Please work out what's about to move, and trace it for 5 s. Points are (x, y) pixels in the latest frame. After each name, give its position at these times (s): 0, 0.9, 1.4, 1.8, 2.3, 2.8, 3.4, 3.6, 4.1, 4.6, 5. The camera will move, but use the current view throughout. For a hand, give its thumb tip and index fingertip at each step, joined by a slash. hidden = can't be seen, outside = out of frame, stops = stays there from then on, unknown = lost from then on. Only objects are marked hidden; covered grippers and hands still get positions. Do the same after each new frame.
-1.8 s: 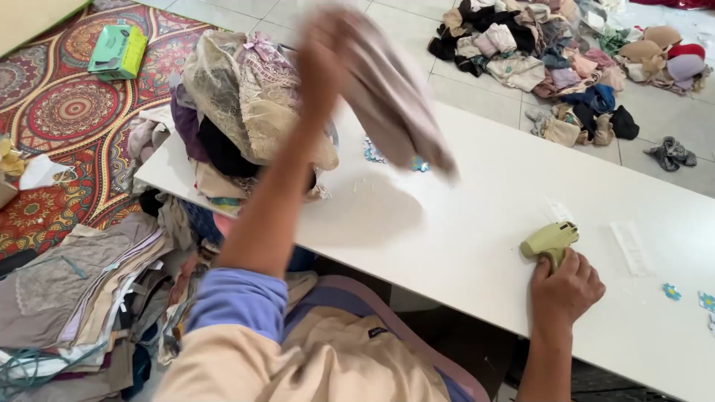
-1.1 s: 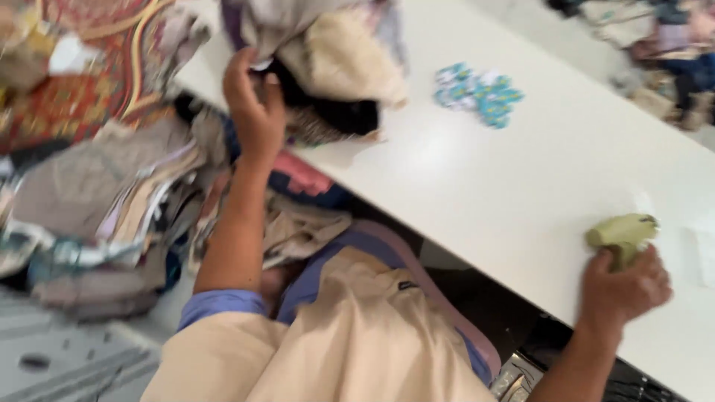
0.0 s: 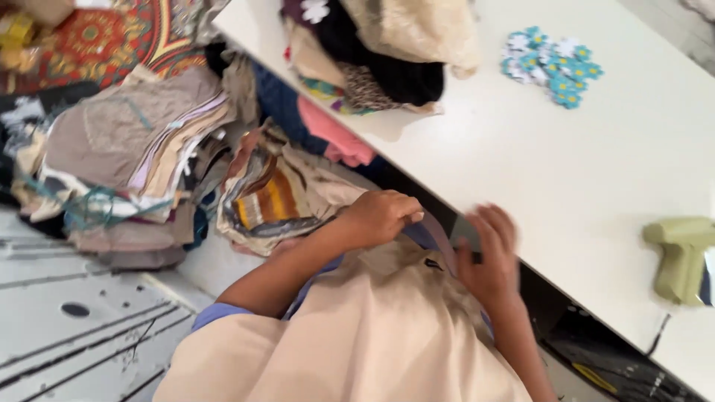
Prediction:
pale pink underwear with gray waistband: (330, 192) (636, 211) (591, 225) (607, 215) (599, 206) (600, 203) (579, 199) (587, 200) (591, 213) (549, 202) (559, 199)
orange striped underwear with brown lining: (266, 199) (427, 226) (459, 230) (476, 225) (486, 230) (500, 229) (487, 230) (485, 229) (499, 249) (504, 260) (498, 256)
cream underwear: hidden hidden (464, 239) (471, 243) (482, 256) (491, 251) (520, 263) (529, 266) (482, 235) (475, 233) (498, 235)
gray polka dot underwear: hidden hidden (394, 198) (407, 199) (422, 209) (420, 208) (433, 224) (434, 226) (413, 213) (498, 199) (509, 207)
beige lace underwear: hidden (508, 264) (437, 221) stops
left hand: (414, 214)/(411, 221) (582, 124)/(593, 126) (471, 217)/(471, 213) (472, 220)/(477, 218) (503, 234)/(501, 238) (503, 231)/(490, 241) (506, 283)/(517, 259) (504, 289)/(506, 266) (480, 213)/(486, 215) (492, 206)/(498, 205) (524, 226)/(524, 214)
right hand: (463, 234)/(470, 214) outside outside (494, 245)/(512, 220) (526, 233)/(522, 226) (546, 227)/(544, 225) (561, 240)/(566, 233) (574, 236)/(576, 230) (555, 246)/(545, 241) (565, 238)/(552, 237) (556, 265)/(566, 252)

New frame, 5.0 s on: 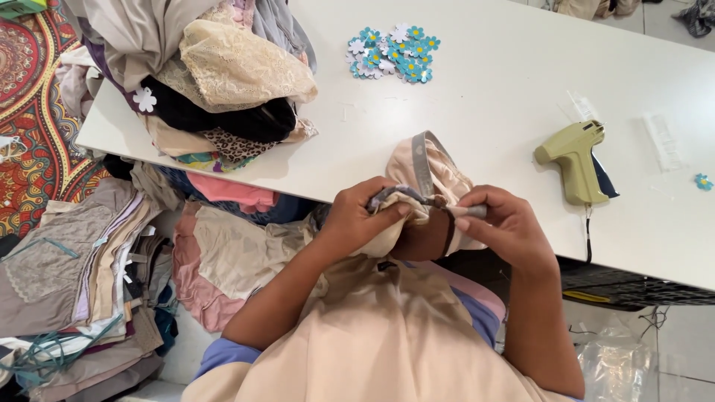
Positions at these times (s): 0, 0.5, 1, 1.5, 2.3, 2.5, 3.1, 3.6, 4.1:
pale pink underwear with gray waistband: (427, 170) (445, 163) (450, 164) (469, 166) (466, 152) (467, 152) (479, 188) (463, 177) (457, 114)
orange striped underwear with brown lining: (425, 234) (431, 206) (431, 200) (413, 186) (401, 183) (404, 182) (465, 136) (401, 203) (400, 174)
cream underwear: (391, 223) (321, 238) hidden hidden hidden hidden (387, 206) (349, 175) (306, 173)
gray polka dot underwear: (389, 195) (352, 224) (431, 253) (404, 244) (413, 250) (413, 248) (393, 160) (357, 87) (298, 84)
beige lace underwear: (290, 243) (290, 243) (290, 243) (290, 243) (290, 243) (290, 243) (303, 271) (300, 281) (311, 268)
left hand: (407, 206)/(405, 195) (417, 265)/(437, 255) (431, 237)/(424, 205) (408, 190)/(404, 199) (412, 202)/(401, 213) (413, 197)/(402, 209) (369, 165)/(381, 162) (329, 115)/(345, 131) (306, 114)/(322, 128)
right hand: (455, 225)/(459, 210) (476, 188)/(471, 169) (472, 184)/(471, 178) (457, 193)/(494, 171) (443, 179)/(445, 192) (452, 171)/(450, 189) (503, 91)/(532, 118) (460, 119)/(479, 93) (484, 137)/(493, 112)

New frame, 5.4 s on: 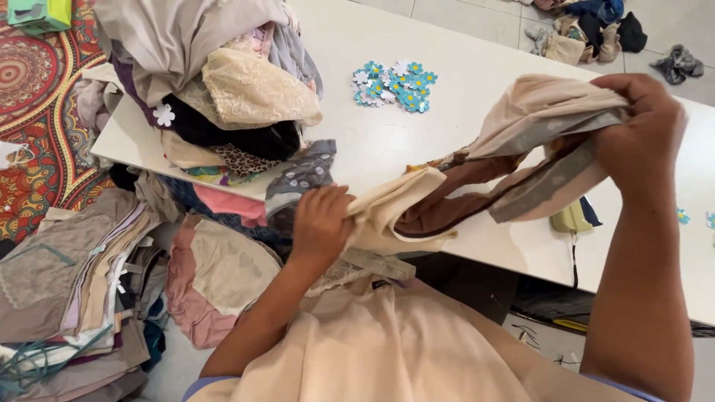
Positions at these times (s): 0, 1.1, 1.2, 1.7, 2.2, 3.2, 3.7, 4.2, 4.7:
pale pink underwear with gray waistband: (547, 128) (537, 100) (537, 99) (517, 107) (502, 130) (501, 144) (515, 134) (491, 123) (467, 136)
orange striped underwear with brown lining: (464, 195) (459, 151) (459, 151) (448, 164) (428, 173) (416, 180) (467, 153) (456, 160) (418, 213)
cream underwear: (391, 212) (371, 231) (372, 234) (368, 249) (340, 230) (354, 235) (253, 278) (232, 268) (232, 268)
gray polka dot underwear: (299, 181) hidden hidden (312, 235) (312, 235) (312, 235) (312, 235) (329, 231) (307, 237)
left hand: (359, 212)/(350, 198) (307, 244)/(327, 225) (319, 249)/(333, 242) (308, 277)/(331, 270) (277, 242)/(288, 218) (286, 222)/(295, 217) (188, 238)/(195, 238) (331, 260)/(329, 245) (406, 200)/(403, 174)
right hand: (606, 119)/(597, 83) (593, 64)/(596, 57) (595, 65)/(593, 55) (568, 61)/(560, 64) (541, 99)/(525, 92) (448, 150)/(444, 145) (510, 129)/(501, 132) (488, 136)/(485, 135) (439, 194)/(472, 138)

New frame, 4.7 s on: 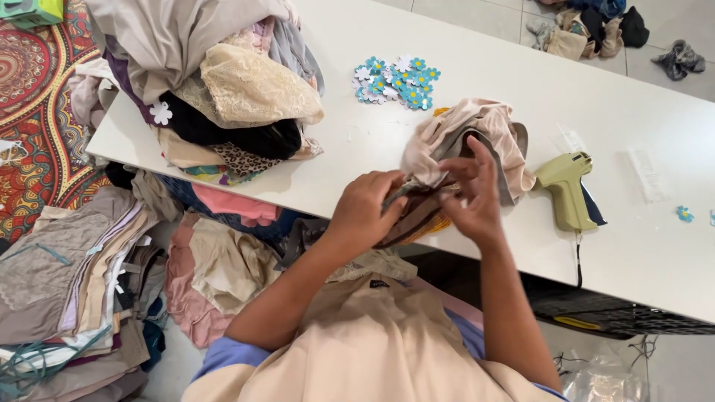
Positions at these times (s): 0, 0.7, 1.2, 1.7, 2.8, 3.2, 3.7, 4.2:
pale pink underwear with gray waistband: (469, 136) (469, 144) (523, 135) (499, 146) (421, 166) (422, 175) (431, 164) (451, 199)
orange striped underwear with brown lining: (419, 214) (428, 239) (410, 222) (263, 238) (158, 252) stops
gray polka dot underwear: (304, 237) (304, 237) hidden hidden (296, 244) (213, 293) stops
beige lace underwear: (374, 266) (374, 266) (374, 266) (374, 266) (338, 244) (222, 263) stops
left hand: (407, 201)/(403, 174) (410, 215)/(409, 208) (343, 228)/(351, 229) (188, 222)/(192, 243) (320, 247)/(315, 232) (162, 275)/(156, 273) (435, 205)/(445, 195) (415, 124)/(402, 120)
right hand: (440, 195)/(473, 138) (432, 182)/(424, 179) (609, 113)/(602, 108) (523, 127)/(528, 119) (428, 187)/(440, 173) (457, 195)/(473, 173) (455, 196)/(470, 187) (497, 231)/(519, 216)

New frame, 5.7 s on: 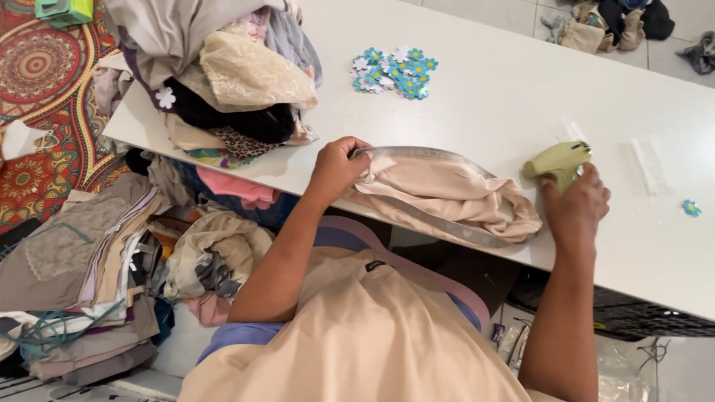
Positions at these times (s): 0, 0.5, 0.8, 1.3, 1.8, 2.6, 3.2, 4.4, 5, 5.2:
olive green tagging gun: (559, 163) (432, 198) (413, 199) (410, 202) (411, 202) (462, 214) (499, 205) (498, 184) (491, 186) (490, 185)
pale pink underwear with gray waistband: (441, 195) (476, 196) (463, 194) (459, 193) (458, 193) (496, 198) (440, 196) (428, 200) (418, 206) (416, 207)
small flower-shaped tag: hidden hidden hidden hidden hidden hidden (404, 87) (451, 119) (438, 122) (439, 126)
left hand: (368, 154)/(372, 158) (362, 159)/(368, 153) (360, 158)/(364, 155) (356, 160)/(361, 156) (357, 160)/(363, 156) (436, 194)/(431, 171) (406, 99)/(415, 88) (439, 112)/(461, 105) (427, 112)/(449, 113) (437, 122)/(447, 120)
right hand: (546, 181)/(588, 166) (426, 217)/(404, 190) (405, 214)/(393, 193) (403, 214)/(387, 197) (404, 215)/(388, 196) (450, 228)/(449, 197) (456, 221)/(493, 181) (492, 197)/(492, 173) (488, 196)/(484, 176) (485, 195)/(481, 181)

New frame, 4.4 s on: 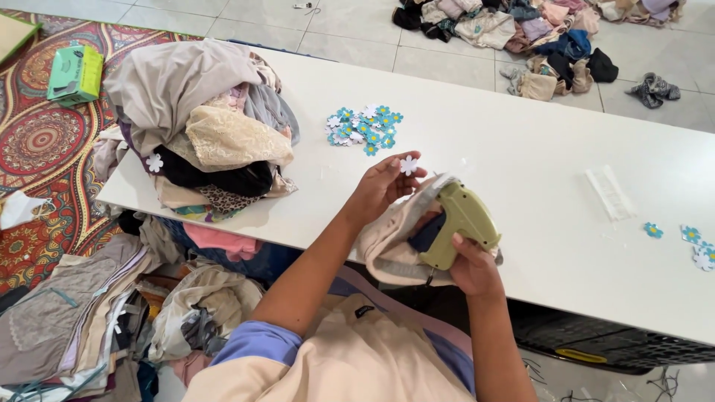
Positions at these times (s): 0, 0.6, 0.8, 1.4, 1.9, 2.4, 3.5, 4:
small flower-shaped tag: (409, 165) (400, 168) (401, 172) (410, 180) stops
left hand: (397, 160)/(417, 152) (388, 160)/(409, 160) (398, 168)/(408, 167) (407, 181)/(403, 179) (407, 181)/(403, 178) (410, 183)/(410, 174) stops
right hand: (455, 233)/(453, 210) (450, 232)/(445, 214) (448, 231)/(443, 218) (451, 230)/(438, 215) (447, 230)/(429, 210) (445, 229)/(430, 210) (448, 229)/(436, 217) (449, 232)/(442, 222)

